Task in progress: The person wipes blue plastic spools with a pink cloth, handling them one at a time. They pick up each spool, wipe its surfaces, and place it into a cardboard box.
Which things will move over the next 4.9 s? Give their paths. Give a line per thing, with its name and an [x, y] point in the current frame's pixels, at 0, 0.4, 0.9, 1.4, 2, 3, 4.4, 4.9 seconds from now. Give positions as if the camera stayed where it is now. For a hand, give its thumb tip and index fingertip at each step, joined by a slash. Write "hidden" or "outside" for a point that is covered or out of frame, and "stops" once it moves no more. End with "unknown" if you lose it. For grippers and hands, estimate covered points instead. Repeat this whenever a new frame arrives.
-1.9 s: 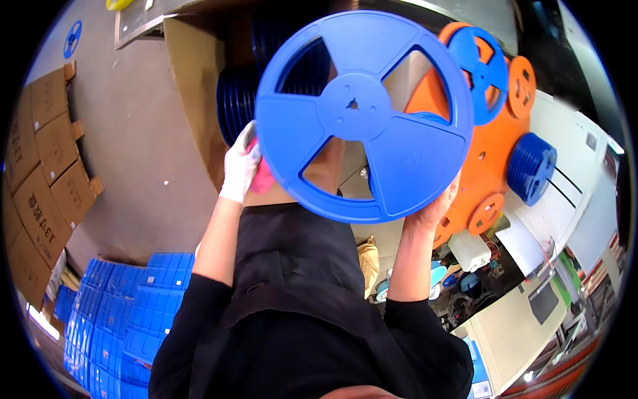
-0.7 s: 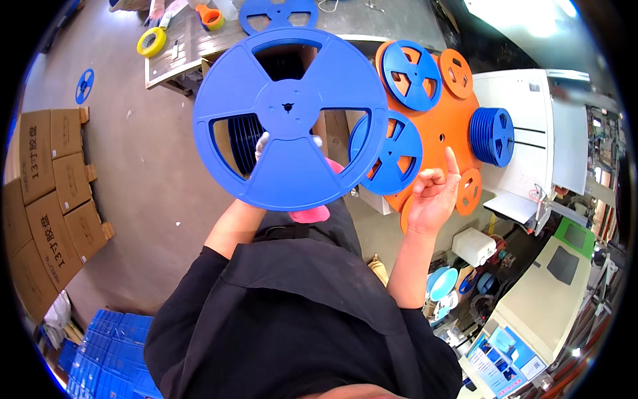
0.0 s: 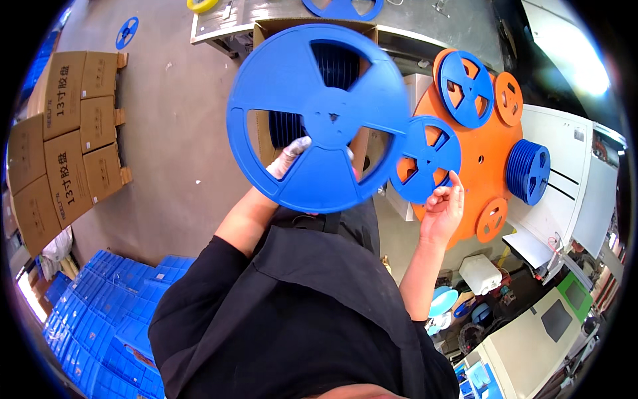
pink cloth: [355, 175] [281, 155] [315, 159] [324, 143] [314, 152] [281, 205] [296, 216] [299, 221]
blue plastic spool: [321, 118] [275, 97] [298, 98] [292, 104] [290, 115] [323, 119] [321, 72] hidden
left hand: [308, 139]/[338, 137] [282, 106]/[285, 101] [278, 103]/[307, 99] [270, 114]/[298, 106] [266, 123]/[296, 115] [267, 173]/[292, 178] [280, 193]/[299, 192] [288, 196]/[302, 194]
right hand: [459, 187]/[453, 175] [412, 200]/[406, 193] [407, 196]/[401, 190] [398, 187]/[393, 181] [321, 191]/[317, 163] [399, 122]/[377, 127] [342, 67]/[335, 77] [345, 121]/[348, 106]

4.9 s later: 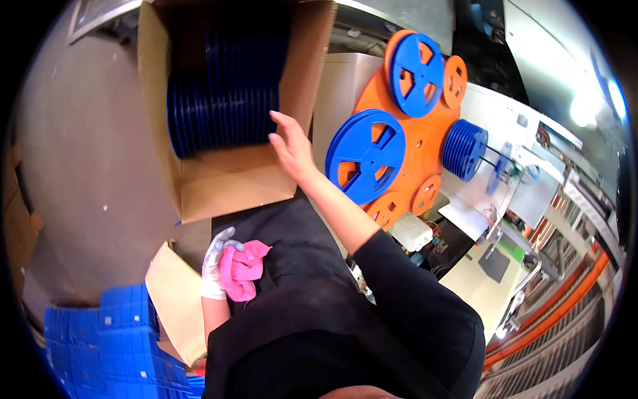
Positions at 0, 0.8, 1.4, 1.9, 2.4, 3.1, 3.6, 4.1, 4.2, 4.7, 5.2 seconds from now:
pink cloth: [242, 269] [267, 256] [258, 248] [220, 247] [209, 245] [333, 181] [161, 182] [171, 187] [186, 185] [322, 195] [298, 219]
blue plastic spool: [417, 75] [450, 93] [396, 118] [341, 82] [325, 76] [288, 71] [329, 77] [333, 103] [331, 104] [279, 138] [261, 159]
left hand: [221, 244]/[234, 231] [263, 230]/[262, 219] [258, 220]/[259, 211] [217, 217]/[222, 206] [205, 212]/[210, 197] [335, 221]/[349, 213] [143, 156]/[133, 146] [163, 180]/[149, 160] [188, 182]/[173, 159] [230, 197]/[300, 155] [186, 213]/[267, 151]
right hand: [276, 131]/[279, 110] [478, 124]/[472, 115] [446, 170]/[444, 159] [411, 149]/[406, 136] [408, 145]/[400, 130] [380, 142]/[367, 129] [400, 161]/[395, 149] [392, 182]/[391, 168] [392, 182]/[390, 167] [262, 333]/[256, 295] [383, 214]/[393, 186]

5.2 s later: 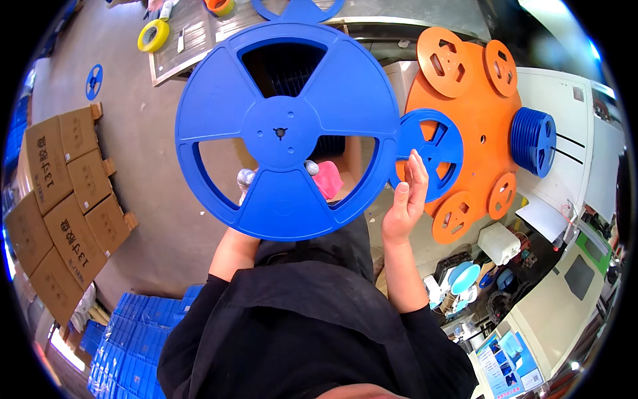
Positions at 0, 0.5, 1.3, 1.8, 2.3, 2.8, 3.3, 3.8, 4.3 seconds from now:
pink cloth: [326, 180] [310, 176] [274, 150] [306, 208] [314, 208] [305, 202] [301, 200] [288, 204] [285, 198]
blue plastic spool: [284, 133] [271, 141] [271, 100] hidden hidden hidden hidden hidden hidden
blue plastic spool: [297, 7] [297, 7] [297, 7] [297, 7] outside outside [325, 27] [339, 88] [338, 83]
left hand: [250, 168]/[304, 138] [263, 173]/[288, 148] [277, 115]/[276, 103] [301, 188]/[302, 187] [305, 193]/[309, 191] [301, 183]/[303, 177] [304, 182]/[304, 171] [285, 185]/[287, 173] [281, 181]/[283, 170]
right hand: [406, 182]/[413, 158] [394, 171]/[396, 154] [347, 129]/[343, 119] [291, 18]/[296, 5] [290, 22]/[288, 10] [307, 40]/[295, 32] [338, 121]/[319, 106] [444, 122]/[422, 114] [428, 120]/[413, 109]

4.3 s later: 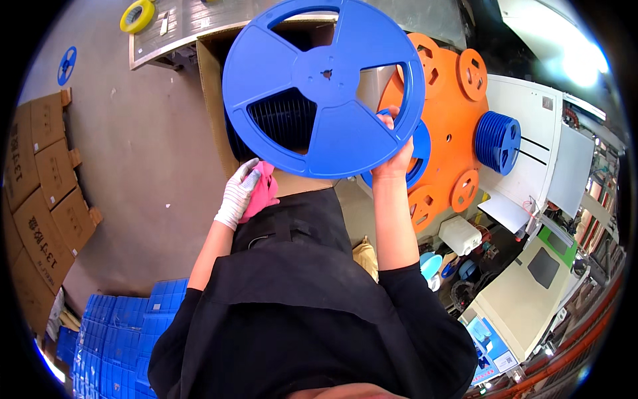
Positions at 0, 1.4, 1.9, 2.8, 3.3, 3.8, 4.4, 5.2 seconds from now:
pink cloth: [261, 190] [241, 147] [250, 142] [267, 197] [256, 189] [253, 171] [298, 185] [316, 165]
blue plastic spool: [325, 80] [232, 98] [252, 87] hidden hidden hidden hidden hidden
blue plastic spool: [414, 155] [414, 155] [414, 155] [436, 161] [413, 138] [407, 129] [375, 141] [270, 131]
blue plastic spool: [388, 152] [388, 152] [388, 152] [458, 152] [417, 145] [410, 136] [424, 158] [411, 173]
left hand: [259, 172]/[259, 161] [243, 104]/[242, 93] [245, 121]/[249, 124] [265, 182]/[264, 175] [249, 161]/[256, 156] [238, 145]/[246, 133] [353, 168]/[329, 118] [252, 158]/[288, 136]
right hand: [406, 121]/[393, 110] [320, 195]/[320, 182] [340, 188]/[345, 176] [458, 181]/[453, 178] [471, 208]/[463, 199] [469, 197]/[459, 192] [446, 222]/[408, 189] [468, 214]/[446, 191]

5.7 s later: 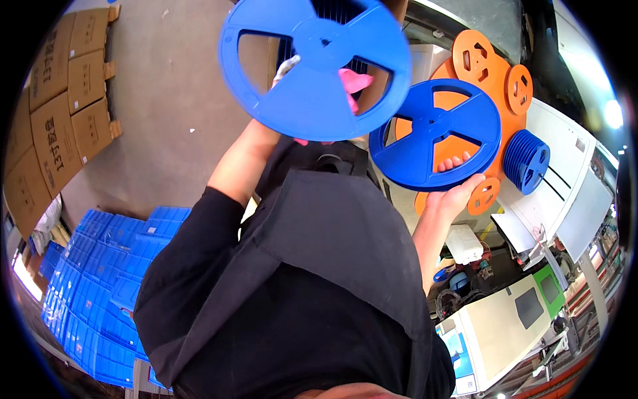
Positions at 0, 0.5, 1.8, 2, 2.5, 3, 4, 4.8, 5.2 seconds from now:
pink cloth: [352, 86] [286, 80] [290, 98] [292, 85] [427, 61] [427, 74] [385, 121] [348, 83] [275, 104]
blue plastic spool: [317, 50] [285, 35] hidden hidden hidden hidden hidden hidden hidden
blue plastic spool: [435, 133] [409, 114] [426, 94] [429, 87] [366, 103] [375, 117] [355, 77] [314, 53] [278, 53]
left hand: [287, 67]/[319, 54] [294, 40]/[292, 35] [288, 73]/[288, 66] [285, 60]/[286, 50] [441, 99]/[460, 71] [437, 90]/[454, 80] [343, 86]/[378, 88] [306, 63]/[331, 58] [285, 61]/[280, 50]
right hand: [483, 178]/[464, 153] [455, 159]/[431, 146] [476, 167]/[467, 147] [476, 159]/[469, 140] [452, 156]/[423, 138] [449, 164]/[425, 130] [395, 146]/[411, 107] [447, 133]/[440, 119] [390, 126]/[383, 118]

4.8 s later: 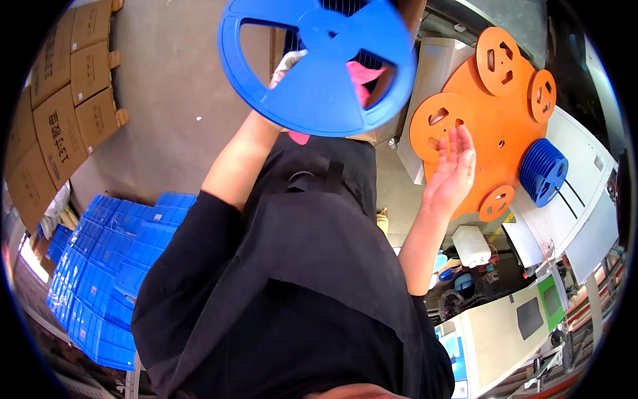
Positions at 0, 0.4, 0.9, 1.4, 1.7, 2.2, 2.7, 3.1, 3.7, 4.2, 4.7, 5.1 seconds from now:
pink cloth: [360, 82] [281, 98] [289, 70] [301, 144] [314, 142] [397, 163] [452, 169] [466, 157] [466, 157] [466, 157] hidden hidden
blue plastic spool: [321, 45] [286, 41] [300, 35] hidden hidden hidden hidden hidden hidden hidden hidden hidden
blue plastic spool: [551, 180] [551, 180] [551, 180] [551, 180] [551, 180] [551, 180] [551, 180] [551, 180] [549, 180] [536, 188] [545, 260] [537, 302]
left hand: [311, 57]/[341, 51] [293, 50]/[288, 38] [307, 26]/[304, 18] [308, 122]/[305, 119] [322, 122]/[322, 118] [366, 125]/[371, 119] [339, 87]/[336, 84] [413, 135]/[406, 127] [401, 135]/[393, 124] [447, 129]/[438, 119] [535, 184]/[527, 145] [535, 230]/[535, 164]
right hand: [470, 149]/[463, 131] [406, 132]/[399, 121] [393, 127]/[386, 119] [379, 129]/[372, 124] [369, 137]/[366, 129] [411, 168]/[416, 163] [455, 168]/[461, 174] [483, 168]/[492, 174] [522, 171]/[528, 171] [492, 191]/[500, 190] [467, 269]/[472, 273] [454, 299]/[456, 305]

